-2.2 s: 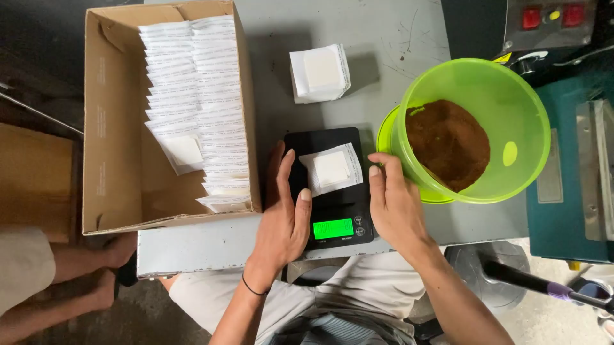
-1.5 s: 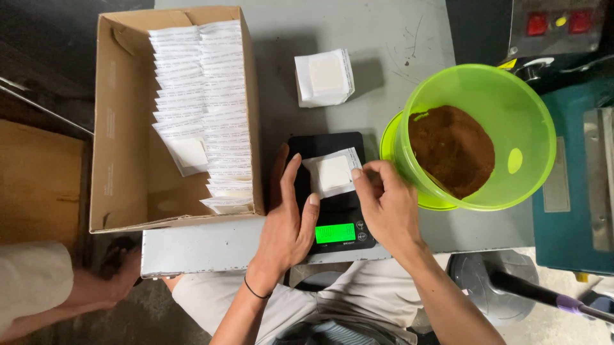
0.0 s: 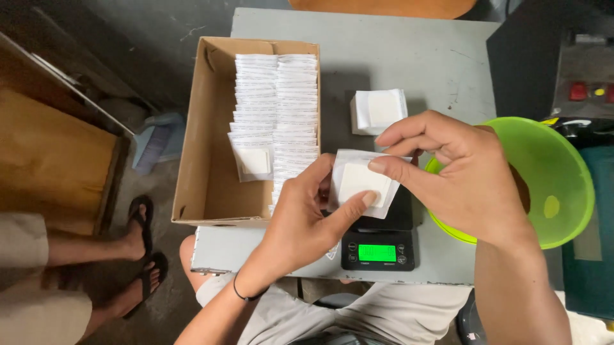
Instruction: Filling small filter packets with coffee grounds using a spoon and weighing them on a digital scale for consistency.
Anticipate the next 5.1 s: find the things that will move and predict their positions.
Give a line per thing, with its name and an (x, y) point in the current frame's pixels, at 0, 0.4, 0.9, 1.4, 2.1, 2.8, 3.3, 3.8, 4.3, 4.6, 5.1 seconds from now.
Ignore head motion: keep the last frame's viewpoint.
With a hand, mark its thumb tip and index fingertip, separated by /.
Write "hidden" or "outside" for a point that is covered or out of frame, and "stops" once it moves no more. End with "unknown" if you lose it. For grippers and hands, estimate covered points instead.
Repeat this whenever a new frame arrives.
white filter packet: (365, 182) (260, 161) (232, 167) (249, 168) (248, 162) stops
left hand: (371, 195)/(348, 194) (268, 166)/(260, 176) (226, 176)/(222, 168) (241, 176)/(228, 164) (242, 174)/(227, 157) (243, 173)/(223, 153) (294, 121)/(284, 125) (367, 131)/(366, 101) (374, 133)/(367, 109) (374, 130)/(365, 114) (370, 129)/(370, 110)
right hand: (374, 163)/(383, 147) (286, 156)/(286, 157) (253, 159)/(246, 162) (265, 168)/(266, 167) (270, 166)/(265, 157) (260, 156)/(264, 144) (346, 109)/(354, 132) (400, 121)/(394, 105) (405, 121)/(397, 107) stops

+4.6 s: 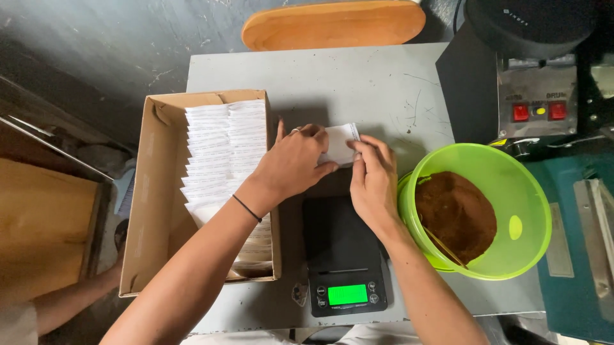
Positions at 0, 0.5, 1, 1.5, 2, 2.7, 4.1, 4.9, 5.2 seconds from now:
white filter packet: (339, 143) (339, 143) (340, 143) (338, 142) (340, 142) (342, 139) (347, 228) stops
left hand: (331, 167)/(321, 151) (327, 167)/(325, 147) (329, 168)/(325, 143) (332, 169)/(324, 137) (330, 169)/(324, 137) (338, 161)/(326, 133) (365, 244)/(363, 247) (362, 245)/(359, 251) (361, 247)/(358, 253)
right hand: (361, 156)/(348, 144) (360, 156)/(350, 145) (358, 157)/(350, 145) (354, 157)/(361, 138) (353, 155)/(361, 136) (359, 149)/(364, 154) (378, 249)/(371, 232) (365, 259)/(366, 234) (366, 246)/(370, 227)

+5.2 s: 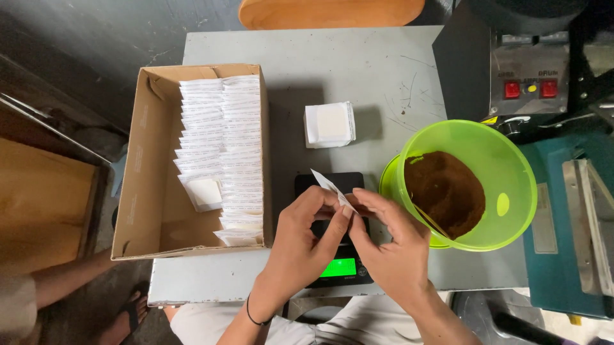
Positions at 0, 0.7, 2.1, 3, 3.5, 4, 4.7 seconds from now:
white filter packet: (334, 193) (343, 188) (378, 218) (393, 206) (399, 201) (402, 195) (405, 179)
small gold spoon: (432, 221) (432, 221) hidden (433, 214) (446, 175) (457, 184) (477, 153)
left hand: (347, 209)/(343, 216) (352, 216)/(341, 219) (384, 235)/(382, 190) (393, 221)/(396, 183) (409, 220)/(397, 185) (408, 214)/(401, 179) (415, 198)/(396, 162)
right hand: (353, 213)/(357, 192) (360, 210)/(353, 201) (383, 234)/(395, 232) (451, 230)/(490, 223) (470, 161)/(465, 162) (480, 165)/(470, 175) (538, 124)/(522, 133)

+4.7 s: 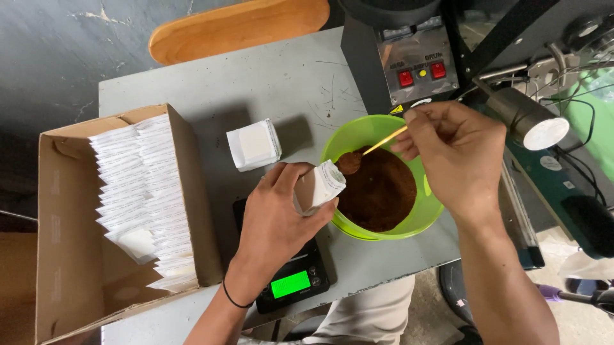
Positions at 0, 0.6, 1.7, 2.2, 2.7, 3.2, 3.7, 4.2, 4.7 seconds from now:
white filter packet: (320, 186) (321, 191) (313, 186) (315, 185) (319, 191) (313, 192) (313, 188) (314, 193) (288, 210)
small gold spoon: (376, 147) (358, 178) (377, 152) (359, 155) (360, 174) (371, 162) (379, 152) (339, 183) (358, 161)
left hand: (333, 202)/(310, 171) (335, 206)/(313, 176) (327, 201)/(303, 175) (330, 201)/(307, 174) (335, 205)/(313, 178) (327, 207)/(303, 174) (328, 205)/(305, 175) (327, 209)/(305, 182) (299, 224)/(280, 199)
right hand: (413, 111)/(404, 121) (397, 173)/(393, 160) (409, 129)/(404, 127) (392, 129)/(390, 128) (400, 169)/(398, 158) (365, 174)/(358, 171) (414, 130)/(410, 129) (360, 181)/(356, 172) (409, 146)/(407, 145)

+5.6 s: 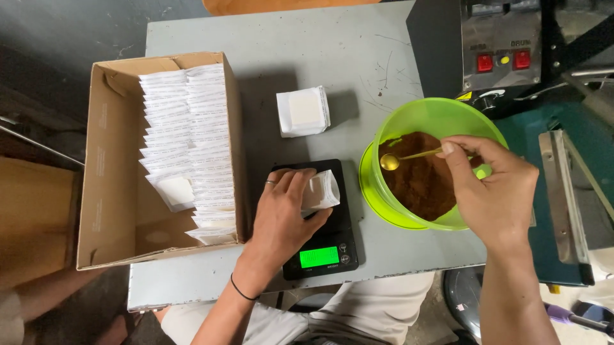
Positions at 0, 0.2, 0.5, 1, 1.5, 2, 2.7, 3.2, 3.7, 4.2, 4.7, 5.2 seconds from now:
white filter packet: (319, 191) (320, 192) (316, 192) (316, 192) (316, 192) (323, 192) (358, 176) (351, 177) (329, 183) (322, 191) stops
small gold spoon: (414, 156) (412, 157) (404, 164) (405, 167) (427, 150) (423, 146) (452, 140) (416, 160) (417, 187) (411, 188) (409, 197) (403, 198)
left hand: (327, 210)/(312, 173) (333, 207)/(312, 172) (294, 203)/(285, 173) (294, 210)/(281, 177) (327, 215)/(312, 164) (315, 209)/(321, 169) (364, 195)/(356, 159) (356, 197)/(345, 162) (335, 203)/(320, 176) (324, 211)/(316, 174) (300, 194)/(287, 214) (316, 206)/(302, 190)
right hand: (449, 146)/(448, 143) (447, 147)/(444, 144) (436, 154)/(433, 146) (436, 155)/(434, 148) (454, 146)/(450, 141) (439, 138)/(434, 132) (489, 126)/(487, 120) (446, 176)/(446, 165) (429, 186)/(422, 189) (424, 186)/(420, 198) (420, 191)/(429, 210) (413, 205)/(419, 201)

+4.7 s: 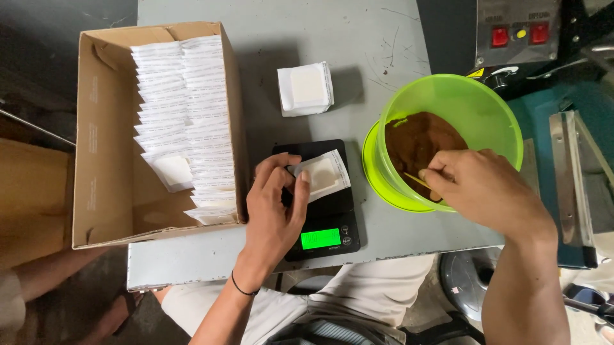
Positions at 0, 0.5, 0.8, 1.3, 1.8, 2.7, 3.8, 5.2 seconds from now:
white filter packet: (321, 175) (322, 174) (322, 175) (319, 174) (310, 172) (316, 170) (136, 170) (176, 172)
small gold spoon: (416, 179) (410, 180) (422, 180) (429, 185) (429, 185) (429, 185) hidden hidden
left hand: (303, 175)/(289, 195) (319, 188)/(305, 171) (326, 192)/(312, 154) (303, 176)/(294, 191) (299, 178)/(297, 160) (334, 189)/(321, 165) (113, 173)/(113, 177) (176, 185)/(154, 170)
right hand: (426, 174)/(435, 194) (419, 187)/(425, 184) (427, 168)/(438, 174) (344, 205)/(349, 169) (325, 180)/(327, 182) (327, 156)/(325, 132) (143, 164)/(148, 164) (179, 172)/(183, 169)

